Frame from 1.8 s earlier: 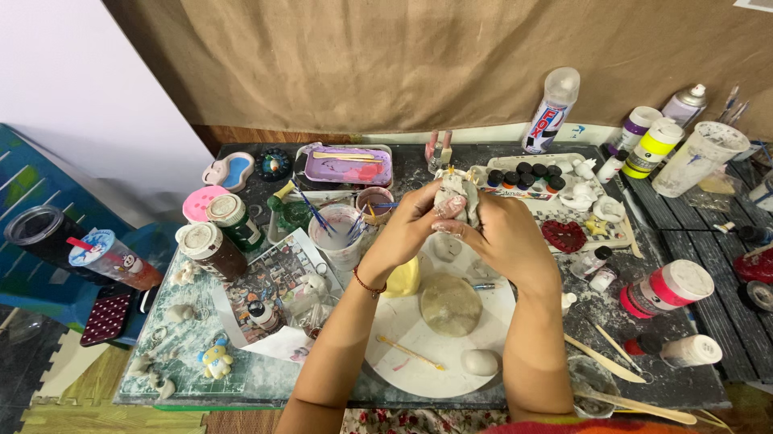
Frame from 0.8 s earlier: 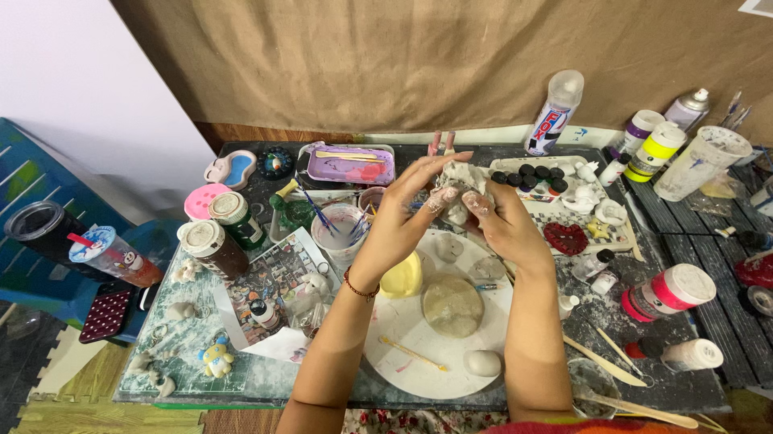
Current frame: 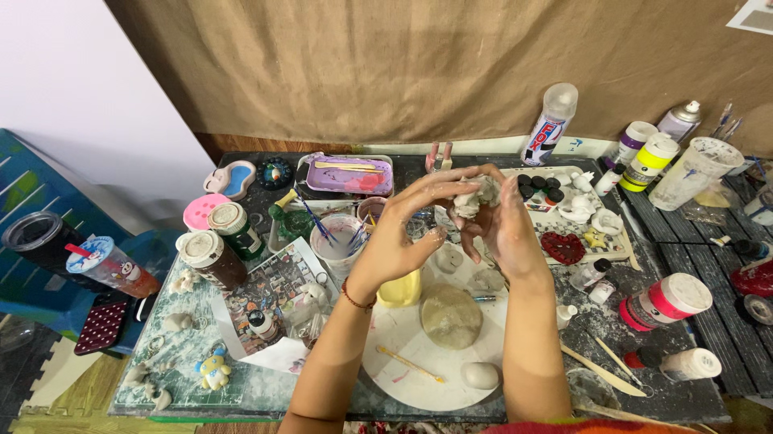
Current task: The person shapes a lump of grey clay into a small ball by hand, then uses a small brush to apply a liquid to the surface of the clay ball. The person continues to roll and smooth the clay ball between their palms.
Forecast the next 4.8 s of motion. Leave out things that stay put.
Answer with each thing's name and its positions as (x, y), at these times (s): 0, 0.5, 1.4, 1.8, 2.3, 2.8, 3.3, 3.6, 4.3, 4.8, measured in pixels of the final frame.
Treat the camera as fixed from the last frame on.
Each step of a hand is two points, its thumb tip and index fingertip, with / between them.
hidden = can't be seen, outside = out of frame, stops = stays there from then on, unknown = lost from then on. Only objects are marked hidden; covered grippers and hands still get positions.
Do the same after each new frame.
grey clay lump: (476, 195) (465, 205) (457, 211) (476, 208) (466, 196) (452, 192) (453, 193) (452, 192) (467, 185) (466, 185)
left hand: (438, 236)/(471, 191) (441, 194)/(444, 189) (448, 204)/(448, 184) (452, 204)/(449, 195) (461, 212)/(463, 197) (451, 202)/(453, 198) (457, 203)/(462, 189) (450, 201)/(456, 198) (458, 206)/(471, 198) (449, 197)/(453, 204)
right hand: (505, 178)/(468, 175) (445, 220)/(467, 178) (463, 197)/(455, 207) (509, 188)/(478, 207) (514, 196)/(459, 173) (509, 205)/(452, 143) (533, 190)/(501, 126) (462, 199)/(443, 183) (478, 178)/(464, 187) (474, 181)/(466, 168)

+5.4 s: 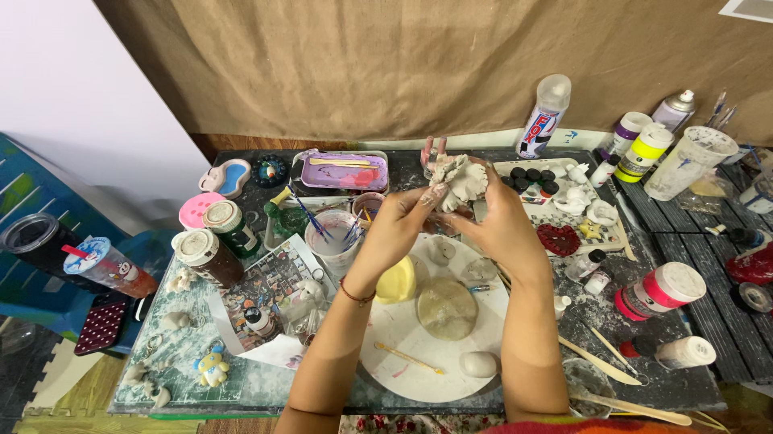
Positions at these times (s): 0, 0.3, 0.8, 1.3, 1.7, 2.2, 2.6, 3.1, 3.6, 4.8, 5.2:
grey clay lump: (460, 182) (455, 190) (462, 199) (461, 198) (458, 197) (458, 192) (462, 183) (462, 204) (452, 202) (446, 215) (432, 212)
left hand: (438, 194)/(454, 204) (397, 176)/(423, 197) (439, 198)/(448, 190) (447, 207)/(456, 194) (445, 204)/(449, 212) (418, 171)/(463, 147) (461, 193)/(451, 139) (426, 185)/(467, 147) (442, 192)/(464, 176) (401, 172)/(449, 139) (410, 176)/(450, 141)
right hand: (435, 220)/(457, 162) (432, 229)/(455, 181) (455, 203)/(458, 188) (450, 207)/(452, 201) (459, 197)/(455, 199) (466, 189)/(465, 188) (470, 187)/(461, 171) (458, 203)/(453, 198) (460, 200)/(445, 198) (433, 223)/(439, 200) (424, 220)/(432, 192)

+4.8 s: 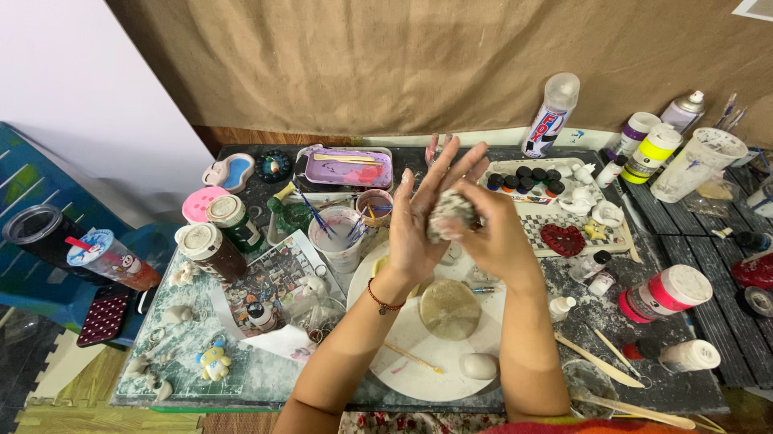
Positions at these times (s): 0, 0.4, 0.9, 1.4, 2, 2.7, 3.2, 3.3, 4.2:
grey clay lump: (453, 213) (439, 210) (464, 197) (421, 205) (417, 197) (537, 211) (490, 219) (430, 220) (406, 230)
left hand: (409, 169)/(458, 137) (418, 173)/(460, 138) (469, 204)/(465, 153) (401, 181)/(432, 195) (385, 159)/(410, 200) (377, 154)/(440, 128) (378, 161)/(428, 125) (375, 169)/(415, 129) (359, 177)/(391, 196)
right hand: (440, 221)/(446, 198) (431, 218)/(439, 190) (466, 191)/(471, 173) (494, 205)/(504, 151) (476, 192)/(501, 146) (569, 191)/(531, 203) (510, 222)/(455, 208) (439, 228)/(407, 195) (406, 231)/(393, 179)

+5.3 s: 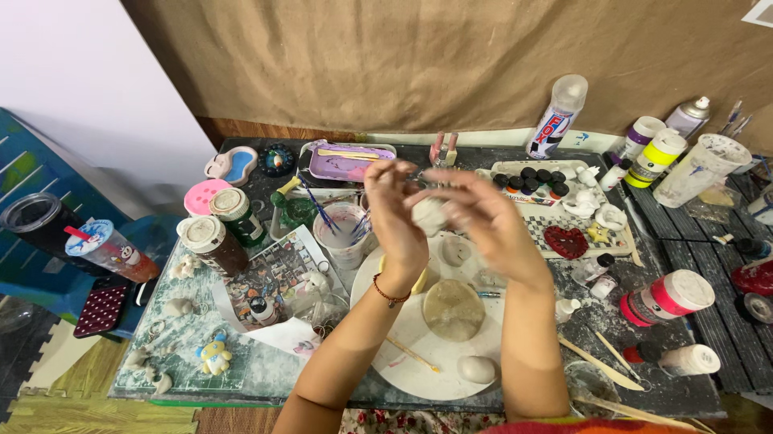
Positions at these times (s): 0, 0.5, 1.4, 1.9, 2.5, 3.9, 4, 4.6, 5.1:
grey clay lump: (430, 215) (472, 193) (483, 214) (449, 212) hidden hidden hidden (488, 334) (625, 356)
left hand: (384, 177)/(392, 163) (462, 198)/(474, 177) (467, 217)/(471, 198) (433, 186)/(456, 160) (395, 231)/(431, 172) (398, 271)/(436, 208) (388, 269)/(430, 199) (422, 255)/(445, 206) (447, 262)/(482, 223)
right hand: (449, 208)/(437, 175) (515, 188)/(484, 157) (477, 211)/(484, 207) (452, 226)/(459, 170) (389, 306)/(407, 195) (547, 308)/(494, 360) (508, 325)/(520, 278) (492, 341)/(495, 319) (654, 379)/(637, 354)

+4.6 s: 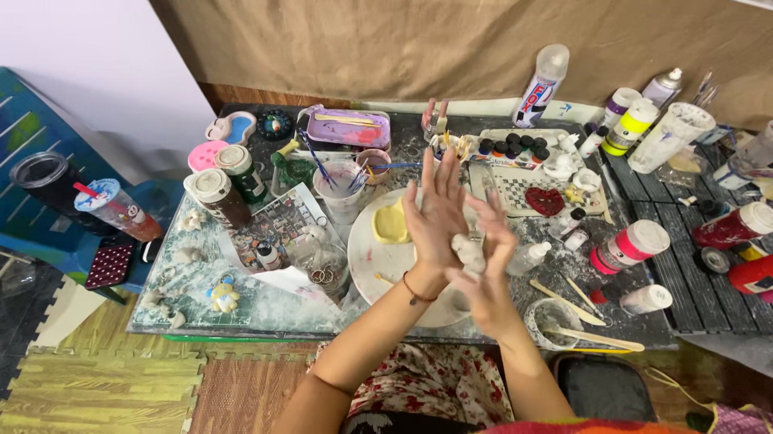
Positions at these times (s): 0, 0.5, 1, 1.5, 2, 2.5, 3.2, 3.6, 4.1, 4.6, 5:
grey clay lump: (467, 252) (582, 264) (581, 261) hidden hidden hidden (460, 251) (446, 245) (437, 251) (428, 248) (446, 245)
left hand: (410, 183)/(431, 145) (432, 190)/(464, 159) (393, 195)/(385, 150) (433, 206)/(454, 155) (451, 206)/(462, 150) (446, 212)/(463, 175) (440, 216)/(476, 174) (408, 198)/(441, 140) (442, 238)/(408, 153) (392, 179)/(405, 131) (398, 190)/(432, 153)
right hand: (470, 255)/(474, 240) (603, 277)/(593, 265) (601, 238)/(579, 253) (489, 249)/(490, 254) (439, 254)/(454, 182) (441, 227)/(449, 173) (489, 260)/(479, 180) (471, 253)/(468, 172) (448, 290)/(481, 204) (452, 254)/(454, 180) (410, 258)/(430, 177)

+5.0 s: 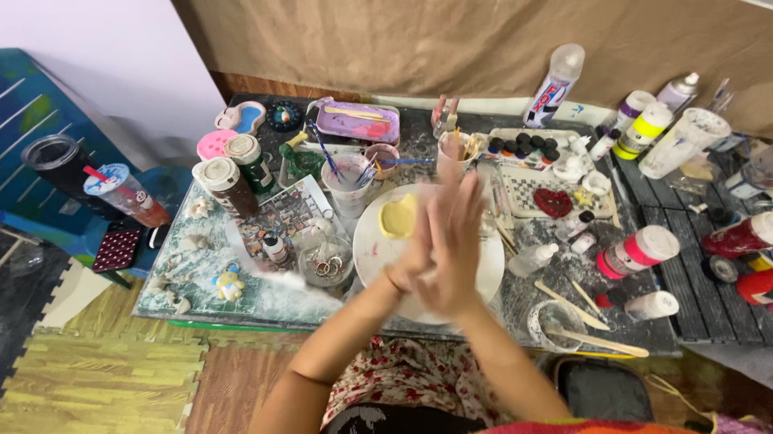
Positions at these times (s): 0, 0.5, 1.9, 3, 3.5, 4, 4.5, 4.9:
grey clay lump: (460, 244) (483, 241) hidden hidden hidden hidden hidden hidden
left hand: (412, 186)/(448, 150) (472, 244)/(504, 188) (369, 198)/(434, 167) (361, 212)/(403, 174) (404, 235)/(422, 170) (413, 259)/(402, 198) (400, 248)/(420, 185) (369, 229)/(406, 198)
right hand: (423, 255)/(447, 175) (541, 221)/(533, 156) (403, 285)/(441, 181) (405, 295)/(406, 208) (421, 305)/(440, 221) (419, 286)/(433, 198) (428, 329)/(433, 207) (391, 284)/(394, 210)

